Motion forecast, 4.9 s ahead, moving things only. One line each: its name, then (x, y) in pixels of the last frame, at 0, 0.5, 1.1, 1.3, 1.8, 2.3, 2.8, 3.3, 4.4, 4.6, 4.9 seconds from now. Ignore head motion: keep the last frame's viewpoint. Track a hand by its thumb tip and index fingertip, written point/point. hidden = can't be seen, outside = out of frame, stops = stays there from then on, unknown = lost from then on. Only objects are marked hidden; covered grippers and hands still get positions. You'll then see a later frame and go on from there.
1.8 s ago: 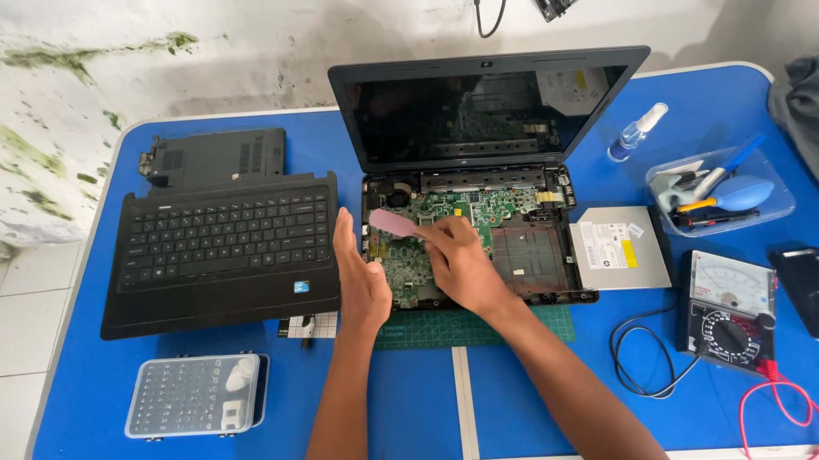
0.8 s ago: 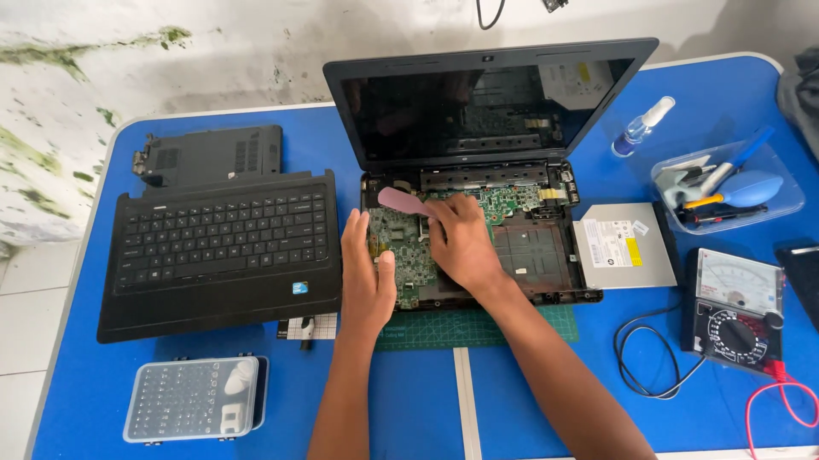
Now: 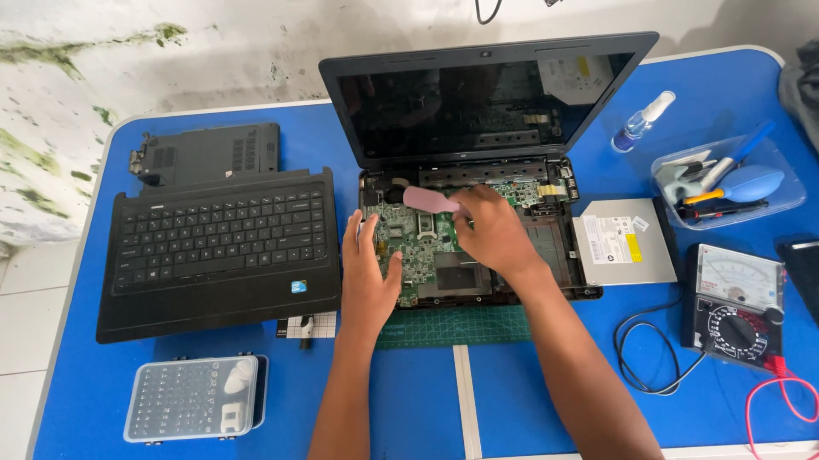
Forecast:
pink cleaning brush: (436, 202) (435, 215) (433, 236) (436, 240) (451, 245) (474, 252) (499, 248) (496, 248) (494, 252) (490, 262) (469, 278)
left hand: (396, 252)/(376, 214) (383, 255)/(375, 214) (375, 262)/(375, 214) (375, 262)/(375, 215) (376, 262)/(377, 216) (379, 258)/(378, 216) (396, 256)/(385, 222) (400, 255)/(387, 225) stops
right hand: (460, 216)/(449, 208) (460, 220)/(446, 217) (459, 239)/(441, 233) (463, 243)/(446, 239) (478, 245)/(460, 236) (498, 253)/(483, 247) (516, 244)/(510, 237) (517, 244)/(509, 236) (509, 250)/(509, 248) (496, 260)/(502, 258) (473, 273)/(489, 278)

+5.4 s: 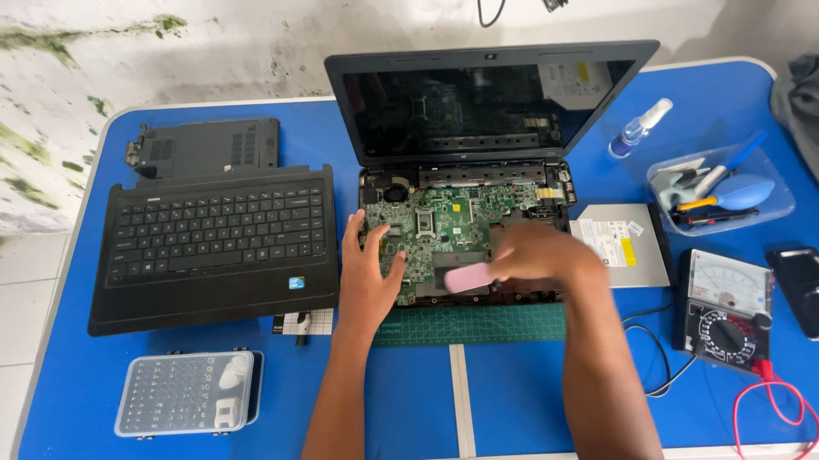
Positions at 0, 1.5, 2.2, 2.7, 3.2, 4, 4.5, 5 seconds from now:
pink cleaning brush: (479, 275) (522, 236) (512, 230) (512, 245) (517, 243) (518, 239) (528, 241) (539, 243)
right hand: (478, 271)/(504, 279) (534, 245)/(536, 237) (522, 249)/(521, 243) (529, 257)/(521, 257) (526, 259)/(522, 264) (522, 253)/(529, 240) (533, 263)/(538, 247) (538, 261)/(545, 249)

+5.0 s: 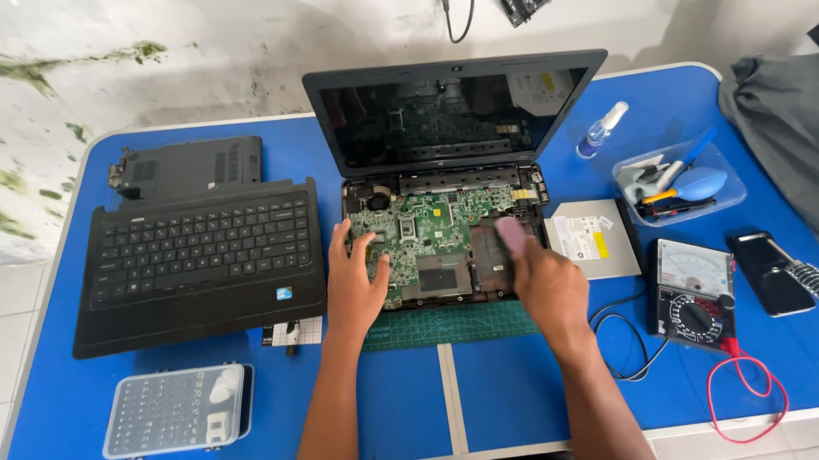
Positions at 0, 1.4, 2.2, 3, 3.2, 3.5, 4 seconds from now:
pink cleaning brush: (516, 243) (525, 240) (498, 252) (514, 256) (512, 275) (508, 261) (503, 272)
right hand: (516, 259)/(522, 249) (525, 259)/(532, 250) (509, 267)/(508, 253) (529, 265)/(517, 253) (530, 276)/(514, 266) (526, 271)/(506, 257) (522, 277)/(503, 264)

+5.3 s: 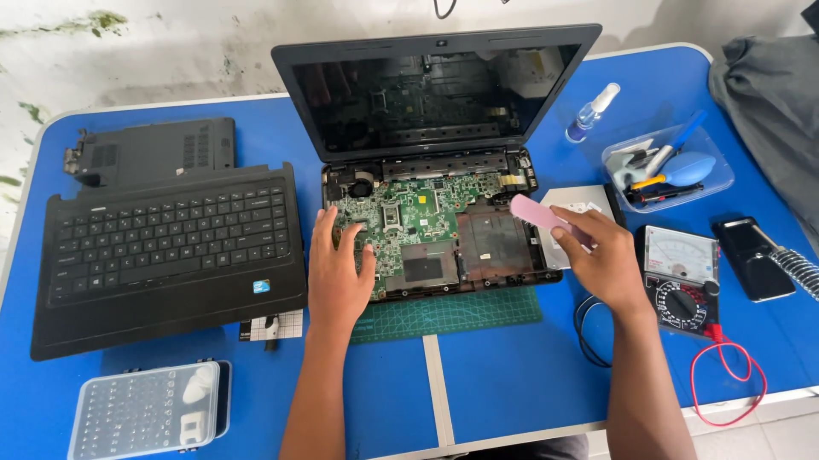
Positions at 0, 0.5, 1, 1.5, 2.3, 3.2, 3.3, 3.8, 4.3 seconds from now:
pink cleaning brush: (546, 218) (509, 264) (503, 266) (507, 263) (542, 248) (517, 232) (499, 241) (484, 230) (455, 233)
right hand: (554, 232)/(550, 211) (529, 265)/(512, 253) (520, 266)/(505, 255) (528, 265)/(515, 255) (558, 252)/(551, 239) (527, 250)/(527, 241) (511, 256)/(510, 247) (508, 256)/(498, 240) (481, 252)/(472, 246)

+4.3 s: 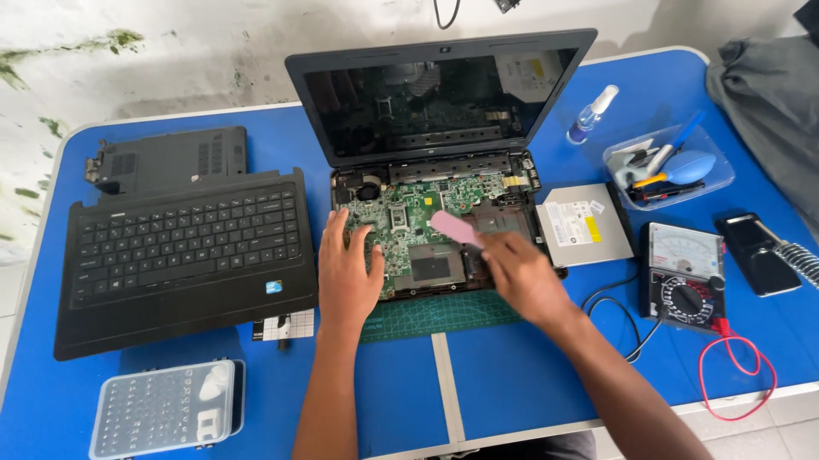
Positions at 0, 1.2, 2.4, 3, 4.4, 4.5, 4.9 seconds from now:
pink cleaning brush: (461, 231) (422, 222) (420, 231) (460, 199) (427, 216) (436, 207) (445, 204)
left hand: (375, 245)/(370, 228) (358, 247)/(378, 230) (371, 245)/(375, 231) (385, 248)/(395, 230) stops
right hand: (487, 249)/(478, 244) (447, 241)/(436, 230) (441, 247)/(435, 242) (467, 230)/(476, 227) (450, 238)/(445, 230) (456, 237)/(451, 226) (462, 236)/(453, 226)

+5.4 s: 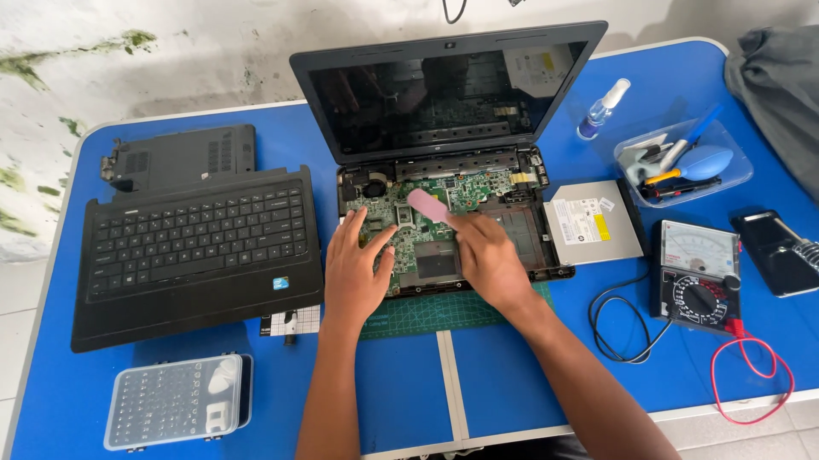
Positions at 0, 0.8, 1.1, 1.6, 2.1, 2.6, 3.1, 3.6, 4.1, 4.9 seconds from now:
pink cleaning brush: (436, 212) (432, 213) (428, 220) (437, 214) (445, 204) (444, 221) (481, 202) (500, 198) stops
right hand: (462, 235)/(447, 221) (454, 235)/(447, 227) (452, 241)/(445, 234) (457, 237)/(450, 229) (464, 231)/(456, 221) (461, 239)/(459, 233) (494, 231)/(493, 228) (518, 222)/(510, 211) (506, 231)/(495, 201) (503, 228)/(497, 199)

